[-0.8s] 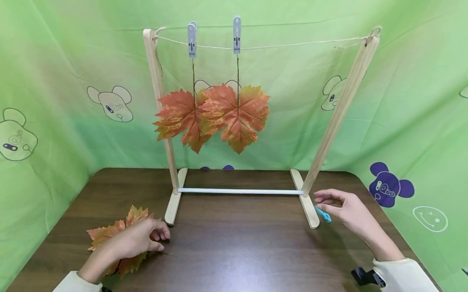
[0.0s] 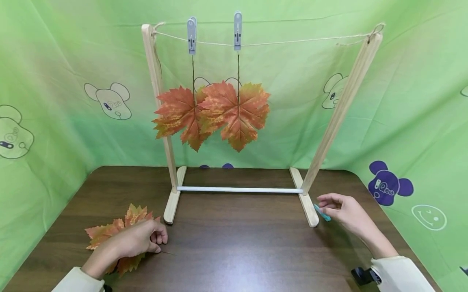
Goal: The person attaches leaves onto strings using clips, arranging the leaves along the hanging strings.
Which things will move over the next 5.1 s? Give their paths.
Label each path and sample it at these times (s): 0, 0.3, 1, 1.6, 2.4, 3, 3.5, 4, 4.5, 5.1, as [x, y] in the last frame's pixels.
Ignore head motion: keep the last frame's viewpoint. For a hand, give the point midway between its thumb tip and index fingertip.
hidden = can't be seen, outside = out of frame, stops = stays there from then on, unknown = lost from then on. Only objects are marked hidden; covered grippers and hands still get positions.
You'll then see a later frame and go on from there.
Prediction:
orange maple leaf: [122, 239] [122, 239] [122, 240] [124, 238] [123, 244] [124, 249] [130, 252] [145, 257] [174, 247] [215, 225]
turquoise plastic clip: [322, 213] [322, 213] [322, 211] [323, 212] [325, 212] [326, 211] [331, 204] [331, 194] [325, 182] [315, 167]
left hand: [175, 249] [173, 250] [171, 252] [171, 250] [176, 248] [180, 245] [182, 242] [195, 237] [216, 219] [249, 193]
right hand: [331, 206] [331, 208] [336, 210] [332, 205] [334, 205] [336, 204] [343, 198] [341, 187] [336, 175] [326, 158]

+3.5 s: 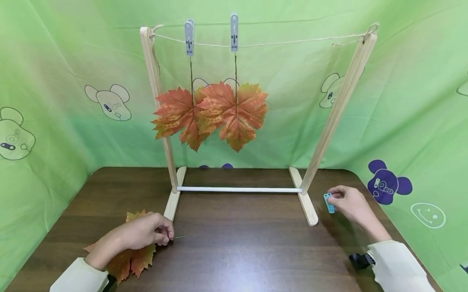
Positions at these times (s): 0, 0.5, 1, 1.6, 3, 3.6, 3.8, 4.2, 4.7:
orange maple leaf: [130, 251] [144, 255] [172, 245] [213, 224] [258, 187] [274, 172] [276, 170] [281, 163] [285, 156]
turquoise plastic clip: [330, 203] [329, 193] [323, 181] [313, 166] [310, 134] [312, 118] [312, 116] [316, 104] [321, 88]
left hand: [182, 241] [195, 236] [215, 218] [248, 192] [287, 153] [300, 134] [303, 129] [307, 120] [311, 110]
right hand: [341, 197] [339, 186] [334, 174] [324, 158] [321, 122] [323, 109] [324, 105] [328, 93] [334, 78]

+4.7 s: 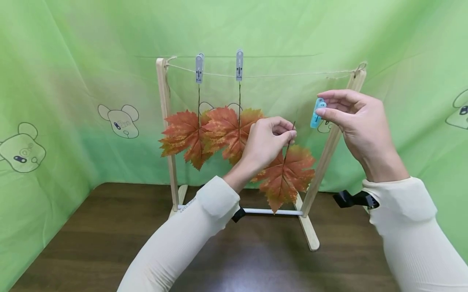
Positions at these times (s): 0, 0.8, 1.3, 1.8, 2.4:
orange maple leaf: [284, 174] [291, 160] [292, 153] [294, 150] [294, 147]
turquoise plastic clip: [317, 114] [315, 91] [315, 83] [315, 73] [312, 63]
left hand: [309, 132] [313, 116] [315, 109] [315, 104] [317, 101]
right hand: [329, 105] [328, 84] [329, 74] [332, 61] [329, 50]

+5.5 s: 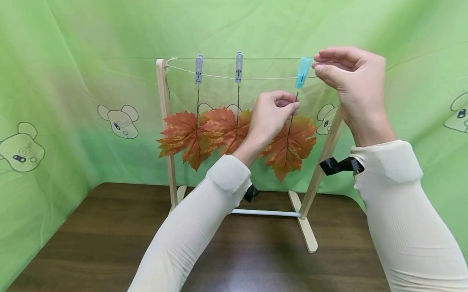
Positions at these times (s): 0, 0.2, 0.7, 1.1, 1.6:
left hand: [311, 102] [310, 102] [312, 104] [308, 102] [294, 100]
right hand: [329, 60] [329, 62] [332, 69] [332, 72] [329, 87]

